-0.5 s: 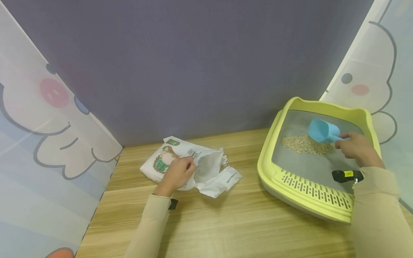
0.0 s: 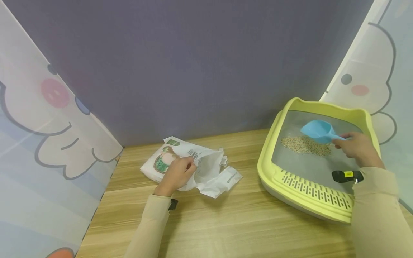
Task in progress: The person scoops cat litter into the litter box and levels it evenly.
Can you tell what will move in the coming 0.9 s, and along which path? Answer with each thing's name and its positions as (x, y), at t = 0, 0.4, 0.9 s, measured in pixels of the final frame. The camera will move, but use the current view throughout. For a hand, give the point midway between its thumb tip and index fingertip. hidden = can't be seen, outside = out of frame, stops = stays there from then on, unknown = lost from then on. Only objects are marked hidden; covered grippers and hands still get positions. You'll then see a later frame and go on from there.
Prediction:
blue plastic scoop: (321, 132) (322, 120) (291, 117)
right hand: (345, 140) (343, 131) (315, 129)

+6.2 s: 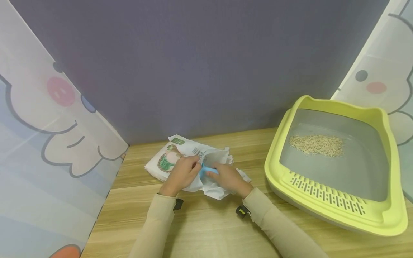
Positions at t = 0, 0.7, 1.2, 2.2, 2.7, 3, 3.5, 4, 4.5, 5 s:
blue plastic scoop: (205, 171) (206, 172) (206, 171) (206, 170) (206, 171) (208, 170) (211, 169) (215, 168) (219, 167) (226, 166)
right hand: (209, 176) (212, 181) (213, 183) (212, 182) (214, 181) (218, 179) (225, 176) (233, 173) (240, 173) (249, 172)

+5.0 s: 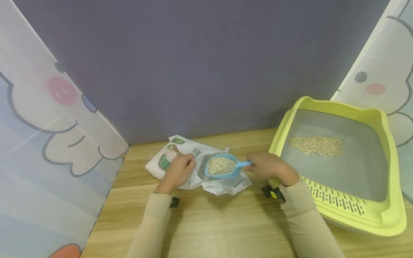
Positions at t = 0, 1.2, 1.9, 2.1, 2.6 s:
blue plastic scoop: (226, 166) (240, 152) (249, 128) (251, 126) (258, 122)
right hand: (249, 172) (268, 161) (274, 143) (275, 141) (280, 139)

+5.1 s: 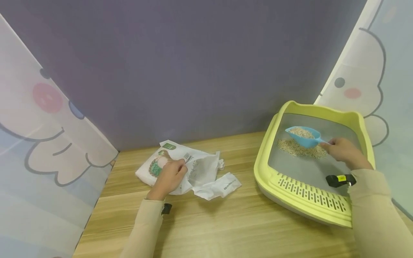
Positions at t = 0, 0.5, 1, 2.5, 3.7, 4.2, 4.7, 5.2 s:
right hand: (330, 149) (326, 152) (322, 155) (327, 155) unknown

